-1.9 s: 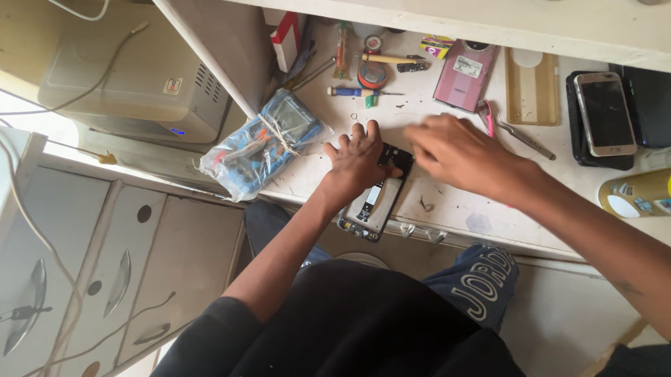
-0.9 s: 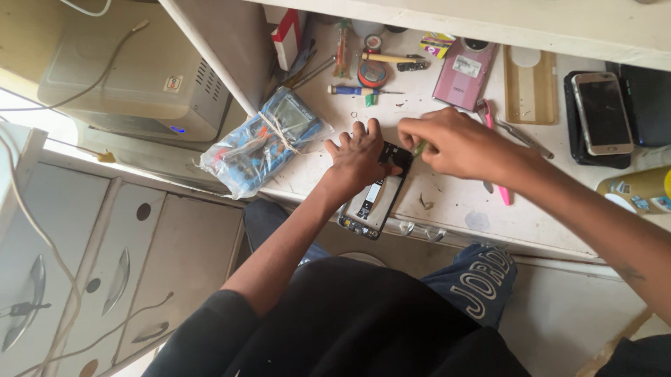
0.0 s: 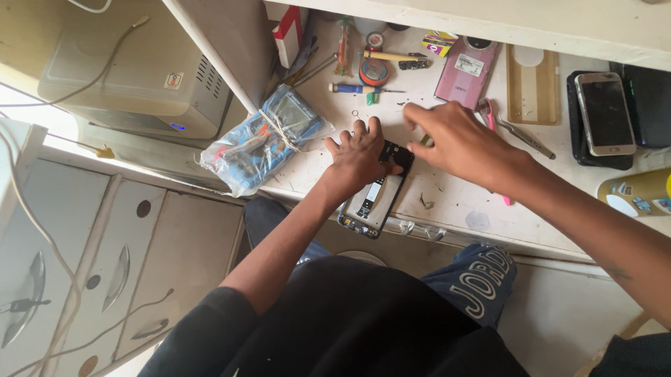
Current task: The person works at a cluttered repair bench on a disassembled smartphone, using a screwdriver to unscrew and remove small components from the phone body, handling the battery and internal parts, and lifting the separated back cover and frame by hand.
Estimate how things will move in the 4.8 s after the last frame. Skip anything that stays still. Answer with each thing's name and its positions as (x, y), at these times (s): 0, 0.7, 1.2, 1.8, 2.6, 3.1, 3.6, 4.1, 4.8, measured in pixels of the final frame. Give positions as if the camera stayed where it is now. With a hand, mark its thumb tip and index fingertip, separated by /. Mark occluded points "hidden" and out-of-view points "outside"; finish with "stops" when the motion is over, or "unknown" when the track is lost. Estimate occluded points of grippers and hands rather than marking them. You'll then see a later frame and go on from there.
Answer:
green-handled precision screwdriver: (425, 140) (433, 154) (425, 148) (425, 154) (418, 164) (419, 155) (414, 164) (419, 157) (419, 155)
left hand: (400, 176)/(371, 128) (405, 183)/(375, 137) (397, 180)/(368, 136) (400, 184)/(372, 139) (395, 191)/(368, 146) (392, 191)/(365, 148) (396, 188)/(369, 147) (399, 181)/(373, 139) (402, 180)/(375, 137)
right hand: (414, 149)/(415, 134) (430, 158)/(430, 153) (426, 154)/(427, 146) (425, 162)/(427, 153) (416, 174)/(420, 164) (419, 161)/(419, 153) (407, 164)/(423, 166) (436, 159)/(431, 158) (431, 157)/(432, 150)

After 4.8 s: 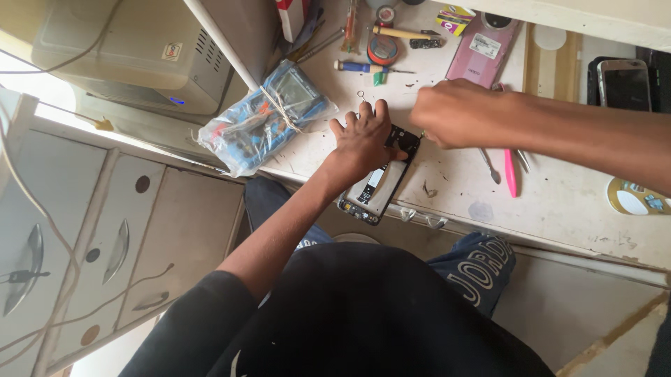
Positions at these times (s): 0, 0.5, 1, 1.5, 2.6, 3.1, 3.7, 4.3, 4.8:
green-handled precision screwdriver: (424, 132) (425, 133) (430, 135) hidden (430, 125) (431, 126) (436, 128) (437, 121) (457, 117)
left hand: (404, 160)/(378, 111) (406, 163)/(380, 116) (409, 162)/(384, 113) (407, 155)/(396, 107) (422, 141)/(430, 125) (427, 140)/(429, 131) (425, 142)/(430, 128) (424, 141)/(431, 124) (425, 139)/(438, 123)
right hand: (436, 135)/(438, 127) (427, 138)/(448, 130) (441, 132)/(448, 126) (436, 130)/(445, 125) (443, 120)/(431, 113) (438, 121)/(440, 123) (443, 127)/(432, 125) (439, 125)/(433, 114) (446, 124)/(466, 115)

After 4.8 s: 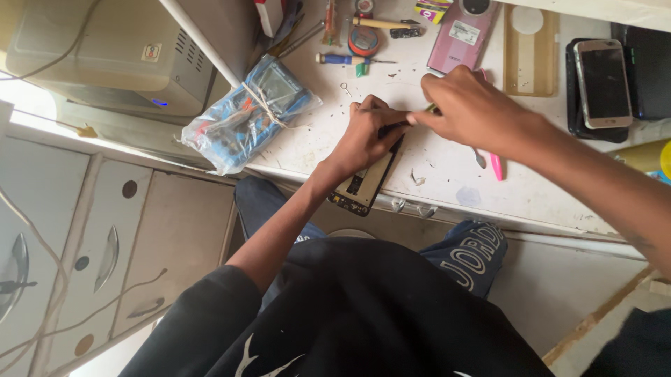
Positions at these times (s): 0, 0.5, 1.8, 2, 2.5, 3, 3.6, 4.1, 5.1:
green-handled precision screwdriver: (428, 111) (410, 108) (443, 83) (431, 99) (436, 111) (443, 98) (413, 122) (421, 109) (427, 108)
left hand: (401, 133)/(412, 117) (382, 116)/(398, 101) (434, 97)/(461, 54) (446, 90)/(470, 63) (452, 113)/(459, 98) (449, 113)/(441, 82) (409, 132)/(412, 119) (410, 131)/(410, 114) (388, 193)/(387, 172)
right hand: (418, 118)/(436, 109) (407, 113)/(409, 98) (439, 94)/(446, 76) (432, 96)/(433, 74) (433, 116)/(437, 103) (434, 112)/(435, 105) (408, 100)/(429, 108) (407, 108)/(418, 101) (422, 100)/(443, 92)

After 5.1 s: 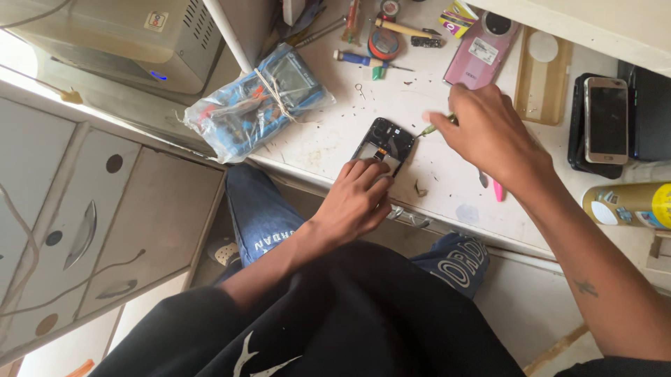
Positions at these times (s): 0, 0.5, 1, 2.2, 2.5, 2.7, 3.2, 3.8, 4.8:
green-handled precision screwdriver: (436, 126) (429, 126) (427, 130) hidden hidden hidden hidden (435, 123) (434, 107)
left hand: (388, 202)/(390, 182) (377, 214)/(389, 181) stops
right hand: (433, 117)/(453, 112) (428, 129)/(434, 116) (421, 126)/(434, 117) (420, 124)/(436, 126) (417, 119)/(433, 118) (418, 121)/(426, 110) (424, 120)/(428, 110) (429, 123)/(433, 125) (429, 104)/(447, 94)

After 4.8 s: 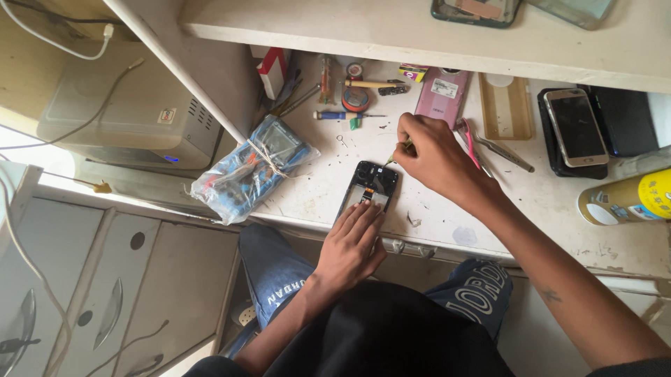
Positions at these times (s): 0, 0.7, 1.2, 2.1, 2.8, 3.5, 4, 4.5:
green-handled precision screwdriver: (401, 149) (401, 149) (396, 146) (388, 155) (391, 157) (384, 154) (387, 163) hidden
left hand: (380, 241)/(382, 211) (410, 246)/(381, 186) (413, 246)/(380, 189) (410, 243)/(379, 189) (407, 241)/(379, 189) (404, 243)/(378, 191) stops
right hand: (396, 147)/(408, 137) (395, 147)/(405, 137) (392, 148)/(401, 135) (384, 152)/(391, 150) (388, 151)/(398, 147) (383, 150)/(381, 139) (385, 150)/(398, 149) (383, 153)/(385, 147)

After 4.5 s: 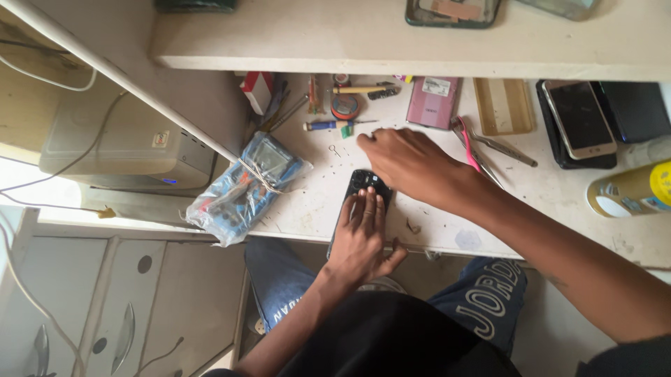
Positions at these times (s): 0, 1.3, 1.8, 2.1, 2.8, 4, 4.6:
right hand: (375, 161)/(377, 154) (374, 153)/(373, 143) (381, 151)/(389, 149) (379, 157)/(390, 152) (380, 155)/(382, 141) (380, 156)/(383, 148) (381, 159)/(380, 151)

